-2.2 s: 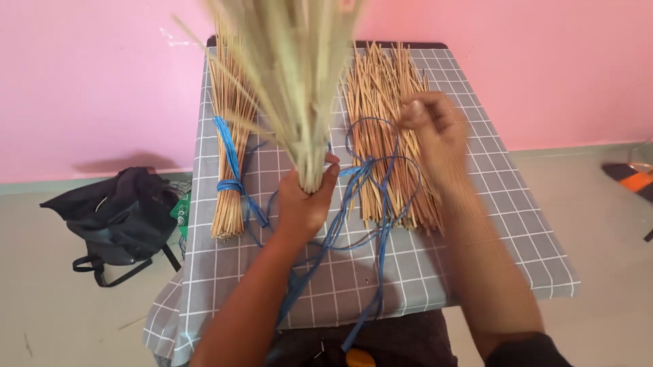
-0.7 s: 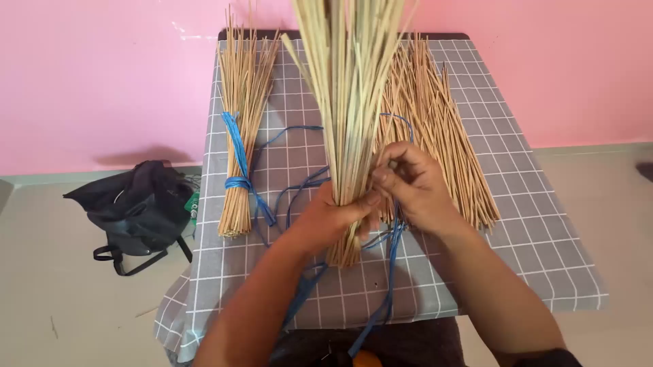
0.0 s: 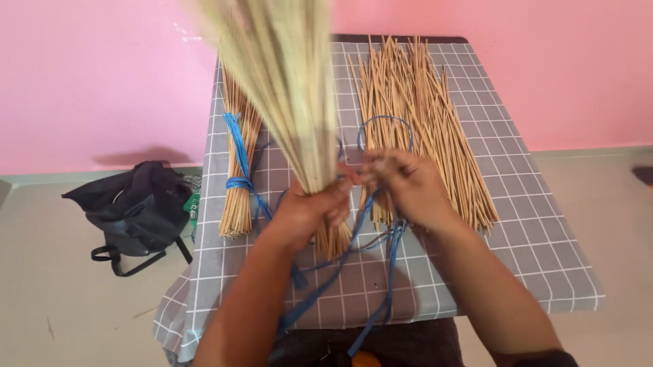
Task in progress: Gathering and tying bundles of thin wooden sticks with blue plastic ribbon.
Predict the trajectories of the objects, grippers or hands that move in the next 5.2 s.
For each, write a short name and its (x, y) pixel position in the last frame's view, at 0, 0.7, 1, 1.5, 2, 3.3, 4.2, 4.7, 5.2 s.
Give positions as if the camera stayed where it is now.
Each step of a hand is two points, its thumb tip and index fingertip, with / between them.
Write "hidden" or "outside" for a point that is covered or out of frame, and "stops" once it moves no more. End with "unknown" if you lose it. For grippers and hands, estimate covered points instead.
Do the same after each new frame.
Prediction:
bundle of thin wooden sticks: (298, 112) (331, 111) (283, 108) (314, 107) (244, 118) (283, 112) (270, 118) (291, 112) (343, 117)
thin wooden stick: hidden hidden hidden hidden hidden hidden (444, 178) (448, 172) (391, 172)
left hand: (349, 184)/(352, 179) (376, 184)/(374, 177) (346, 160)/(347, 170) (359, 169)/(358, 171) (327, 153)/(322, 149) (344, 168)/(351, 164) (335, 164)/(337, 158) (339, 160)/(341, 156) (375, 188)/(378, 182)
right hand: (376, 170)/(365, 159) (370, 176)/(361, 169) (351, 187)/(348, 167) (350, 181)/(352, 165) (327, 224)/(336, 181) (462, 143)/(457, 138) (448, 147)/(457, 151) (449, 147)/(451, 149) (401, 151)/(402, 158)

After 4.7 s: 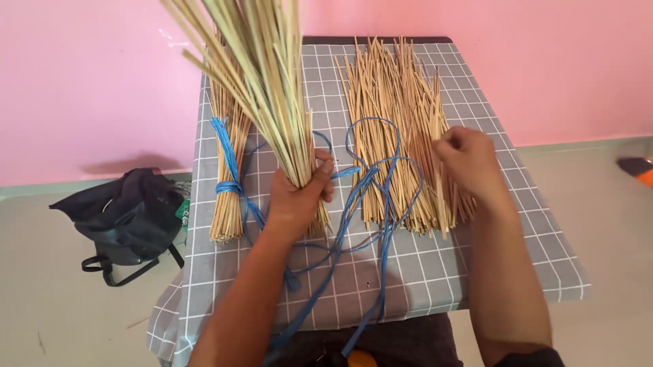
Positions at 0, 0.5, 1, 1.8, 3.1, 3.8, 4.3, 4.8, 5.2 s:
bundle of thin wooden sticks: (278, 114) (330, 118) (324, 120) (377, 85) (350, 95) (320, 107) (340, 110) (332, 105) (365, 79)
thin wooden stick: (437, 168) (380, 170) (365, 163) hidden hidden hidden hidden hidden hidden
left hand: (327, 161)/(329, 156) (364, 187)/(367, 181) (368, 196)/(367, 193) (350, 188)/(332, 181) (335, 185)/(326, 176) (342, 165)/(340, 159) (343, 180)/(345, 176) (347, 175)/(347, 172) (353, 177)/(355, 165)
right hand: (436, 144)/(438, 146) (389, 149)/(390, 156) (364, 174)/(356, 138) (313, 117)/(318, 96) (290, 142)/(302, 147) (344, 164)/(343, 144) (319, 195)/(333, 168) (317, 192)/(331, 156) (295, 159)/(307, 138)

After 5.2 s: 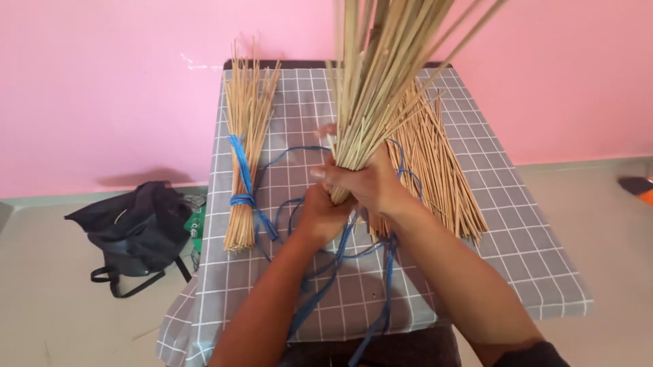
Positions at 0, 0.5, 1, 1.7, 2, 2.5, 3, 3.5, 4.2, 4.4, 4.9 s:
bundle of thin wooden sticks: (372, 102) (383, 103) (396, 113) (289, 128) (313, 123) (347, 136) (340, 124) (290, 115) (316, 108) (316, 108) (309, 104)
blue plastic ribbon: (342, 250) (342, 250) (342, 250) (345, 247) (349, 234) (385, 173) (360, 196) (397, 187) (376, 196) (371, 196) (365, 195)
left hand: (360, 191)/(362, 180) (361, 196)/(347, 170) (376, 219)/(370, 219) (338, 191)/(343, 168) (348, 200)/(355, 180) (366, 208)/(359, 206) (364, 198)/(360, 198) (348, 161)/(351, 175) (380, 165)/(378, 161) (383, 165)/(379, 161) (329, 162)/(340, 122)
right hand: (308, 173)/(319, 154) (317, 146)/(324, 137) (343, 163)/(346, 143) (379, 198)/(365, 192) (361, 207)/(361, 206) (411, 148)/(408, 142) (365, 196)/(363, 159) (367, 167)/(359, 177) (343, 238)/(340, 219) (343, 230)/(341, 216) (358, 210)/(349, 204)

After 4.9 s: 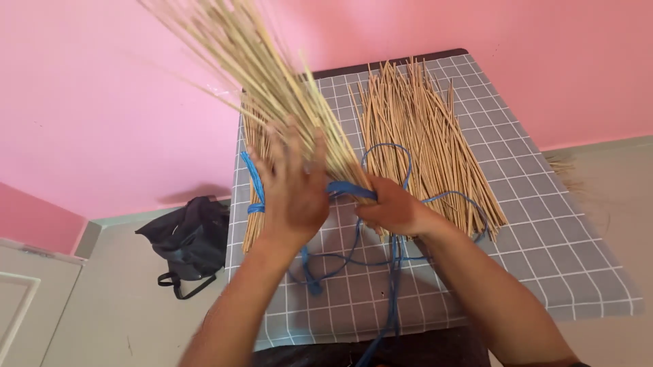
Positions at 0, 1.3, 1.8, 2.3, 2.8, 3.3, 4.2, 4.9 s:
bundle of thin wooden sticks: (298, 117) (269, 175) (273, 183) (274, 183) (239, 159) (290, 184) (283, 185) (280, 179)
blue plastic ribbon: (367, 196) (371, 195) (370, 191) (371, 191) (365, 170) (392, 199) (382, 186) (391, 216)
left hand: (321, 168)/(322, 131) (339, 179)/(339, 174) (360, 185)/(360, 142) (361, 180)/(363, 160) (313, 146)/(317, 153) (364, 202)/(363, 194) (356, 176)/(360, 179) (360, 197)/(366, 203)
right hand: (360, 211)/(352, 206) (401, 152)/(389, 130) (377, 181)/(384, 160) (373, 171)/(373, 157) (386, 175)/(373, 177) (383, 187)/(380, 196) (377, 187)/(371, 197) (384, 181)/(379, 186)

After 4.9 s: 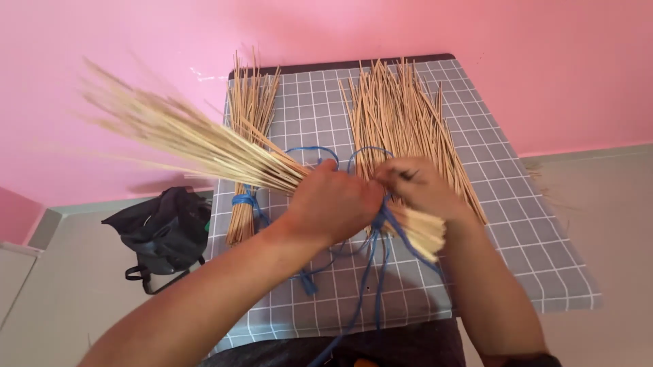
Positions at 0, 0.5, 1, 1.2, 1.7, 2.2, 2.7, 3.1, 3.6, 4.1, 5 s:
bundle of thin wooden sticks: (270, 170) (240, 150) (249, 167) (238, 148) (253, 171) (283, 170) (243, 147) (278, 141) (299, 194) (327, 249) (332, 252)
blue plastic ribbon: (382, 212) (352, 176) (353, 149) (348, 175) (359, 156) (388, 191) (354, 168) (390, 208) (394, 154) (354, 162) (333, 174)
left hand: (351, 192)/(356, 198) (325, 162)/(329, 172) (328, 143)/(332, 148) (324, 161)/(329, 171) (330, 149)/(336, 155) (358, 173)/(359, 184) (328, 161)/(331, 167) (365, 175)/(373, 182) (410, 177)/(395, 177) (369, 164)/(364, 178) (325, 166)/(327, 162)
right hand: (376, 177)/(371, 182) (391, 168)/(381, 170) (365, 185)/(362, 204) (391, 171)/(382, 182) (367, 181)/(364, 196) (381, 178)/(376, 191) (388, 177)/(377, 178) (402, 162)/(400, 168) (397, 167)/(388, 164) (371, 170)/(373, 182) (347, 175)/(346, 171)

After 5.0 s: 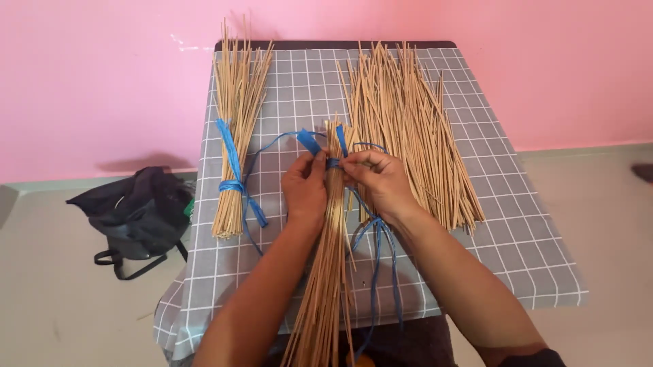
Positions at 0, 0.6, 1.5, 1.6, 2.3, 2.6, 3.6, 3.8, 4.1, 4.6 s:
blue plastic ribbon: (333, 162) (341, 154) (347, 166) (347, 165) (351, 164) (340, 161) (335, 166) stops
left hand: (324, 153)/(326, 149) (339, 153)/(333, 146) (353, 169)/(351, 152) (354, 166)/(350, 153) (341, 174)/(349, 163) (339, 159)/(336, 159) (334, 155)/(337, 164) (333, 155)/(338, 164) (337, 156)/(339, 160) (328, 152)/(329, 150)
right hand: (348, 164)/(347, 160) (351, 157)/(349, 152) (347, 174)/(341, 168) (346, 172)/(341, 170) (354, 154)/(350, 152) (353, 170)/(355, 138) (344, 172)/(345, 169) (338, 174)/(339, 166) (346, 168)/(343, 168) (347, 175)/(350, 176)

